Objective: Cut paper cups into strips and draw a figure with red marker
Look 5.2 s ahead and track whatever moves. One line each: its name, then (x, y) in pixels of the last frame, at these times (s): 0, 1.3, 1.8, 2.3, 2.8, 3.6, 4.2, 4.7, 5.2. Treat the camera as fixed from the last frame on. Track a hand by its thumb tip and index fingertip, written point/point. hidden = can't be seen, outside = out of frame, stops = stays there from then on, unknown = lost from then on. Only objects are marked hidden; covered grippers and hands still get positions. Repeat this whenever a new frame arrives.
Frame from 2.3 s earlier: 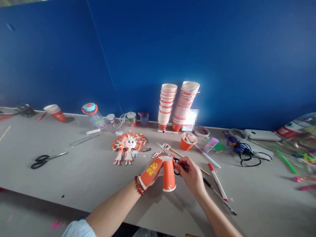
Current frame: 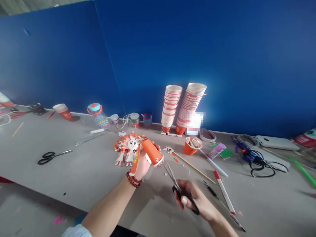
partly cut orange paper cup: (150, 153) (158, 161) stops
left hand: (151, 145)/(154, 145) (158, 151)/(162, 151) (158, 151)/(163, 152) (158, 151)/(162, 152) (159, 153)/(162, 151) stops
right hand: (182, 199)/(178, 199) (177, 198)/(174, 202) (177, 198)/(175, 202) (176, 198)/(177, 202) (176, 198)/(175, 202) (177, 198)/(174, 202) (177, 197)/(175, 203) stops

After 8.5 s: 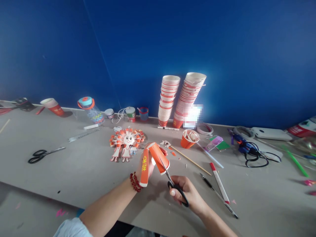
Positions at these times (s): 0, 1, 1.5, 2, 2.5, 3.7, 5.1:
left hand: (156, 150)/(159, 148) (159, 152)/(162, 151) (157, 151)/(163, 154) unknown
right hand: (170, 191)/(175, 193) (170, 190)/(174, 196) (170, 191)/(176, 195) (170, 190)/(175, 194) (169, 192)/(177, 193) (174, 197)/(176, 205) (173, 198)/(175, 205)

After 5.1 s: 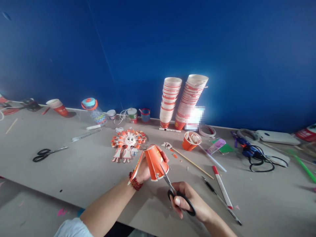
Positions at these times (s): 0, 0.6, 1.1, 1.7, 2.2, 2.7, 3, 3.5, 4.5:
right hand: (174, 200)/(176, 208) (172, 201)/(176, 208) (170, 203)/(174, 206) (171, 201)/(177, 202) (170, 201)/(175, 203) (172, 201)/(178, 202) (171, 203)/(178, 202) (172, 204)/(175, 203) (171, 203)/(177, 201)

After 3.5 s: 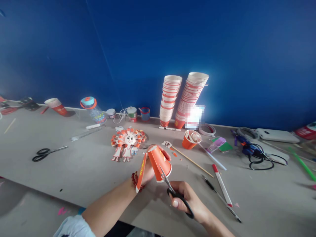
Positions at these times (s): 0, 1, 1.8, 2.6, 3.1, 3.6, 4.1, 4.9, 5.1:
partly cut orange paper cup: (158, 163) (158, 163) (158, 163) (159, 163) (159, 163) (159, 163) (159, 163) (157, 159) (154, 156)
left hand: (159, 154)/(162, 151) (160, 154)/(162, 151) (159, 153)/(162, 151) (160, 152)/(163, 152) (161, 153)/(164, 153) (162, 154)/(164, 153) (163, 155)/(164, 153) (158, 150)/(160, 149) (154, 147)/(157, 146)

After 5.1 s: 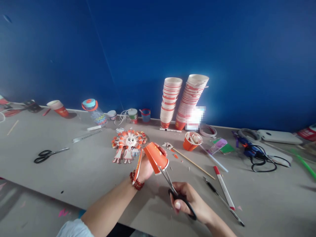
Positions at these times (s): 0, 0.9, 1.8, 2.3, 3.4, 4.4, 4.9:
partly cut orange paper cup: (155, 158) (155, 160) (153, 157) (169, 160) (166, 153) (167, 153) (169, 154)
black-handled scissors: (174, 191) (181, 169) (178, 182) (198, 165) (186, 170) (177, 181) (178, 182)
right hand: (174, 203)/(175, 206) (168, 175)/(173, 175) (165, 185)/(172, 185) (183, 164)/(187, 164) (173, 168)/(178, 170) (171, 183)/(174, 189) (172, 185)/(176, 192)

